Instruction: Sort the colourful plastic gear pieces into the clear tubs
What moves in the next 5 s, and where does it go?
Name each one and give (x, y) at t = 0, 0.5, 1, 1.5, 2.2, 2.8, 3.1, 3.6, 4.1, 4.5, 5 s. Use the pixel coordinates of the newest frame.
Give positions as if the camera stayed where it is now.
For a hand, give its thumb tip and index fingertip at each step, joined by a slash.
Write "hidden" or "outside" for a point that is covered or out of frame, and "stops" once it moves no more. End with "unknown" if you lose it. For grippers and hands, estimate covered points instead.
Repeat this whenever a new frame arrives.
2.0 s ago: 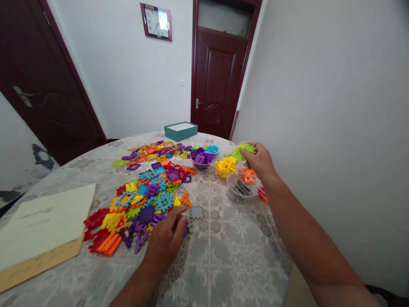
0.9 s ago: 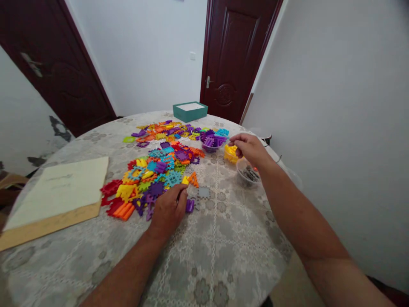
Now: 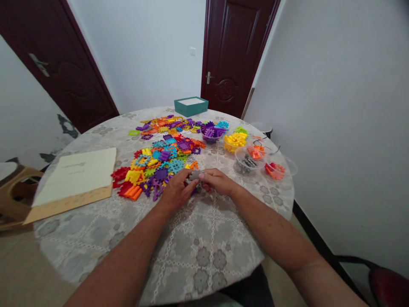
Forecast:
grey square gear piece: (195, 176) (163, 163) (179, 171) (172, 168) (169, 169) (172, 170) (186, 171) (190, 169) (241, 144) (249, 155) (247, 163)
small grey gear piece: (196, 182) (195, 179) (205, 167) hidden hidden hidden hidden hidden hidden hidden hidden
orange triangular gear piece: (194, 165) (194, 165) (194, 165) (194, 165) (199, 168) (201, 171) stops
left hand: (196, 179)/(196, 176) (167, 164)/(161, 161) (186, 172)/(181, 164) (177, 168)/(173, 163) (173, 167)/(168, 162) (179, 173)/(174, 163) (187, 171)/(184, 165) (193, 174)/(189, 162) (194, 172)/(190, 164) (177, 167)/(177, 162) (173, 166)/(174, 163)
right hand: (199, 176)/(199, 183) (198, 190)/(196, 183) (203, 170)/(204, 164) (197, 176)/(193, 165) (199, 170)/(198, 166) (198, 164)/(198, 165) (196, 172)/(195, 172) (193, 175)/(193, 167) (236, 150)/(236, 140) (249, 150)/(253, 144) (223, 158)/(218, 153)

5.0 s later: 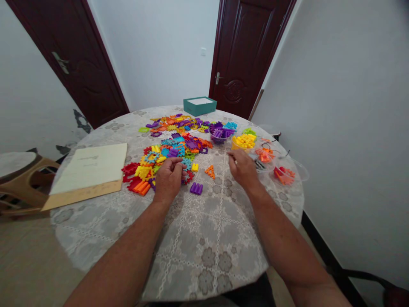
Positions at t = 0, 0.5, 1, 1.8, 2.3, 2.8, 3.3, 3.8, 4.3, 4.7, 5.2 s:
orange triangular gear piece: (210, 171) (209, 172) (213, 169) (211, 170) (219, 165) (220, 162) (221, 163) (219, 161) (217, 158) (210, 162) hidden
orange ribbed piece: (142, 188) (142, 188) hidden hidden hidden (189, 190) (188, 194) stops
red gear piece: hidden hidden hidden hidden hidden hidden hidden hidden (182, 163) (180, 163) (191, 171)
left hand: (182, 164)/(183, 160) (181, 164)/(183, 161) (155, 179)/(145, 165) (188, 203)/(175, 178) (215, 184)/(211, 167) (195, 178)/(190, 180) (189, 173)/(193, 164) (184, 169)/(187, 162) (184, 168)/(185, 157) (186, 167)/(186, 159) (191, 168)/(190, 161)
right hand: (231, 158)/(227, 154) (212, 175)/(210, 171) (217, 171)/(213, 166) (215, 171)/(211, 168) (219, 166)/(213, 162) (223, 163)/(220, 159) (220, 166)/(216, 162) (223, 161)/(220, 157) (220, 160)/(219, 157) (217, 165)/(216, 163) (213, 169)/(211, 168)

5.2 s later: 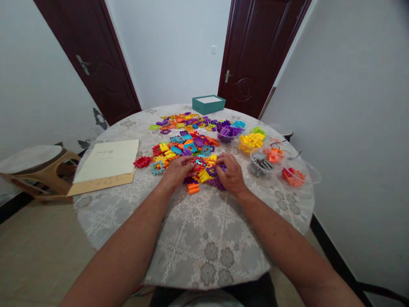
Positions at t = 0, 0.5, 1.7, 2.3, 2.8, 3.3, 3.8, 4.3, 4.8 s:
red gear piece: (197, 167) (198, 167) (182, 159) (172, 156) (168, 153) (171, 155) (183, 158) (198, 166) (181, 160)
round red gear piece: hidden hidden (185, 178) (185, 178) (185, 178) (193, 177) (204, 164) (201, 166) (180, 161)
left hand: (197, 165)/(196, 158) (199, 165)/(198, 158) (191, 163)/(188, 157) (177, 153)/(176, 153) (175, 154)/(173, 149) (177, 156)/(177, 151) (188, 160)/(188, 157) (198, 162)/(200, 160) (180, 156)/(177, 148)
right hand: (219, 166)/(216, 165) (218, 167)/(215, 167) (215, 169)/(211, 166) (198, 189)/(191, 184) (204, 177)/(199, 171) (199, 184)/(198, 180) (212, 166)/(210, 167) unknown

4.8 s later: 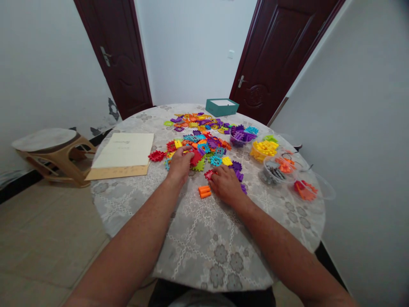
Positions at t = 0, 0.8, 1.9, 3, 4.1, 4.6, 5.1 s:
red gear piece: (196, 158) (205, 164) (225, 165) hidden hidden hidden hidden
round red gear piece: (197, 159) (206, 165) (230, 166) hidden hidden hidden hidden
red gear piece: (209, 175) (223, 166) (229, 165) hidden hidden hidden hidden
bunch of red gear pieces: (157, 156) (157, 156) (157, 156) (157, 156) hidden (192, 160) (216, 164)
left hand: (196, 154)/(193, 146) (207, 158)/(207, 154) (225, 170)/(220, 156) (209, 166)/(211, 163) (165, 161)/(162, 156) (194, 165)/(195, 156) (216, 172)/(217, 151)
right hand: (210, 181)/(211, 181) (230, 164)/(227, 167) (225, 167)/(227, 163) (271, 168)/(266, 162) (219, 179)/(218, 178) (219, 179)/(219, 179) (224, 171)/(223, 160)

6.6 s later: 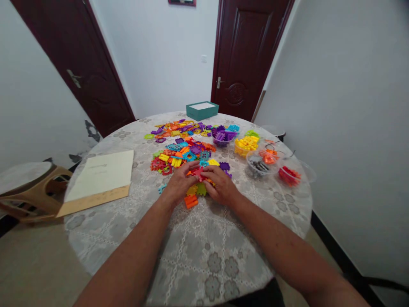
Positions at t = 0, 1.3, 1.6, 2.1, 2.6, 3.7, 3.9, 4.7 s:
bunch of red gear pieces: (197, 173) (286, 175) stops
red open gear piece: hidden (165, 168) (159, 168) (161, 168) (164, 172) (198, 180) (206, 174) (212, 174)
left hand: (199, 178)/(199, 164) (166, 173)/(163, 164) (167, 174)/(168, 173) (161, 172)/(160, 163) (167, 176)/(165, 174) (200, 176)/(202, 178) (174, 168)/(177, 165) (176, 177)/(176, 175)
right hand: (204, 182)/(197, 176) (262, 155)/(259, 146) (242, 160)/(239, 155) (236, 162)/(232, 158) (231, 165)/(226, 161) (203, 182)/(202, 177) (209, 175)/(210, 167) (213, 172)/(213, 169)

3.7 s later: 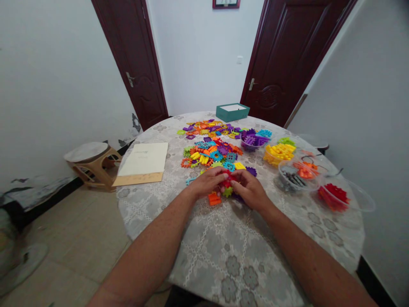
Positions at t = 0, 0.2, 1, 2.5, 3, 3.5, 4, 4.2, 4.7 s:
red open gear piece: (228, 178) (236, 174) (241, 175) (325, 160) (351, 191) (359, 197) stops
yellow ribbed piece: (203, 159) (205, 160) (204, 166) (195, 171) (195, 171) hidden hidden hidden hidden
yellow ribbed piece: (243, 180) (243, 180) (243, 180) (243, 180) (243, 180) (243, 180) (243, 178) (247, 174) (231, 177)
left hand: (229, 176)/(230, 177) (204, 163)/(207, 160) (204, 172)/(204, 170) unknown
right hand: (231, 182)/(231, 177) (238, 176)/(239, 168) (242, 174)/(242, 171) (327, 165)/(325, 156) (361, 192)/(361, 184) (254, 182)/(245, 175) (249, 180)/(243, 176) (251, 176)/(248, 174) (235, 181)/(231, 178)

